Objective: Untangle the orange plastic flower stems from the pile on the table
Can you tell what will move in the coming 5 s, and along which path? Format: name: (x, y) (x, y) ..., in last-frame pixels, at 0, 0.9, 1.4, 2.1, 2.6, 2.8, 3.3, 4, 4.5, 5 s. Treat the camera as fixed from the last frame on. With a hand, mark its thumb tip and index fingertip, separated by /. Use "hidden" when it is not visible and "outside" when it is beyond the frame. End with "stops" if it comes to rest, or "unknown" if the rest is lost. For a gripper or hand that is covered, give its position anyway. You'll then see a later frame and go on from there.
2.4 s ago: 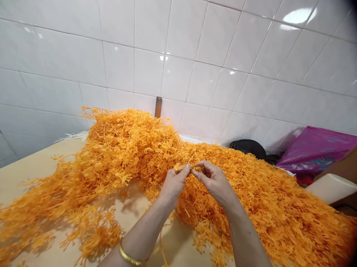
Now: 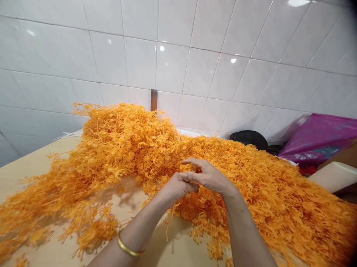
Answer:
orange plastic flower stem: (182, 189) (181, 183) (177, 178) (183, 178) (184, 182) (184, 178) (184, 179) (181, 173) (177, 164) (181, 163)
left hand: (200, 189)/(198, 189) (190, 175)/(188, 181) (187, 167)/(185, 172) (189, 171)/(188, 179) (189, 174)/(186, 181) (190, 174)/(185, 182) (193, 171)/(186, 181) (188, 162)/(189, 168) (182, 158)/(183, 165) (182, 155)/(184, 158)
right hand: (183, 174)/(181, 169) (238, 145)/(239, 152) (200, 152)/(198, 152) (183, 163)/(184, 166) (194, 154)/(195, 161) (186, 165)/(191, 172) (200, 150)/(202, 160) (219, 145)/(218, 157) (196, 152)/(193, 154) (187, 161)/(187, 166)

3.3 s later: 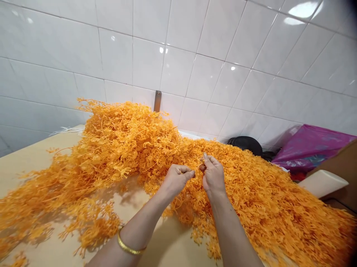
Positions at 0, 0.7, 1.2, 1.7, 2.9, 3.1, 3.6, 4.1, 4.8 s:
orange plastic flower stem: (188, 180) (186, 175) (182, 165) (186, 164) (186, 169) (186, 168) (185, 178) (183, 176) (182, 179)
left hand: (197, 172)/(190, 182) (193, 164)/(194, 170) (188, 160)/(187, 166) (188, 157)/(188, 160) (184, 172)/(190, 166) (190, 166)/(189, 166) (191, 162)/(188, 175) (185, 157)/(187, 169) (182, 156)/(186, 164)
right hand: (204, 153)/(205, 163) (222, 149)/(220, 160) (201, 154)/(197, 156) (191, 163)/(190, 168) (196, 159)/(199, 170) (193, 161)/(192, 166) (195, 158)/(197, 168) (222, 151)/(221, 153) (186, 162)/(191, 169)

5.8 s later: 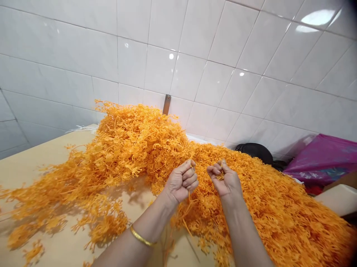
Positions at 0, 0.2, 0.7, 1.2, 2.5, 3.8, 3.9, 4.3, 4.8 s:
orange plastic flower stem: (190, 182) (193, 178) (201, 179) (180, 182) (168, 163) (190, 169) (191, 171) (188, 165) (177, 161)
left hand: (191, 162)/(194, 166) (199, 165)/(199, 170) (207, 172)/(203, 182) (180, 148)/(185, 152) (174, 139)/(178, 144) (202, 176)/(195, 173) (203, 177)/(196, 173) (208, 181)/(198, 183) (187, 158)/(185, 158)

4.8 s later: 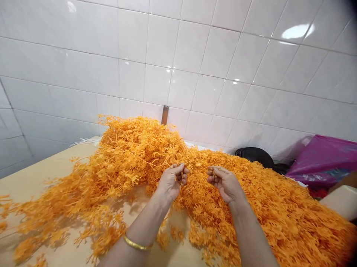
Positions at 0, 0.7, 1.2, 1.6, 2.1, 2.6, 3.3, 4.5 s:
orange plastic flower stem: (176, 169) (179, 172) (178, 169) (176, 167) (181, 169) (186, 170) (184, 169) (186, 175)
left hand: (185, 166)/(183, 166) (195, 174)/(189, 178) (191, 173)/(188, 177) (186, 160)/(186, 162) (192, 168)/(190, 169) (197, 173)/(189, 179) (200, 176)/(191, 182) (203, 182)/(191, 187)
right hand: (211, 168)/(211, 169) (200, 167)/(202, 176) (212, 169)/(215, 165) (197, 179)/(195, 169) (202, 175)/(199, 167) (204, 168)/(204, 175) (206, 167)/(207, 171) (224, 165)/(224, 166)

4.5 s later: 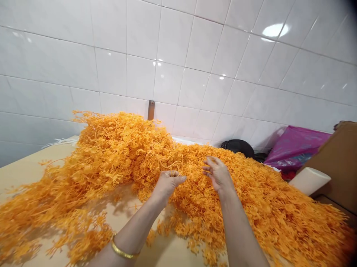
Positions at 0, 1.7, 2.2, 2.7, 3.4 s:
orange plastic flower stem: (172, 169) (211, 193) hidden hidden hidden
left hand: (188, 175)/(177, 180) (227, 190)/(224, 197) unknown

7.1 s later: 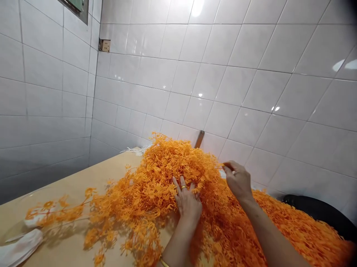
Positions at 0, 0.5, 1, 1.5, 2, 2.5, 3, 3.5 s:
orange plastic flower stem with dense blossoms: hidden hidden hidden hidden (190, 166) (190, 167) (192, 174) (203, 206)
left hand: (195, 195)/(194, 183) (197, 202)/(196, 186) (198, 197)/(198, 190) (212, 195)/(213, 191) (185, 173)/(189, 165) (174, 186)/(190, 172) (177, 190)/(192, 179) unknown
right hand: (224, 167)/(221, 167) (215, 171)/(207, 159) (180, 173)/(184, 177) (200, 162)/(205, 168) (195, 167)/(196, 173) (209, 172)/(217, 183) (215, 188)/(221, 202) (240, 262)/outside

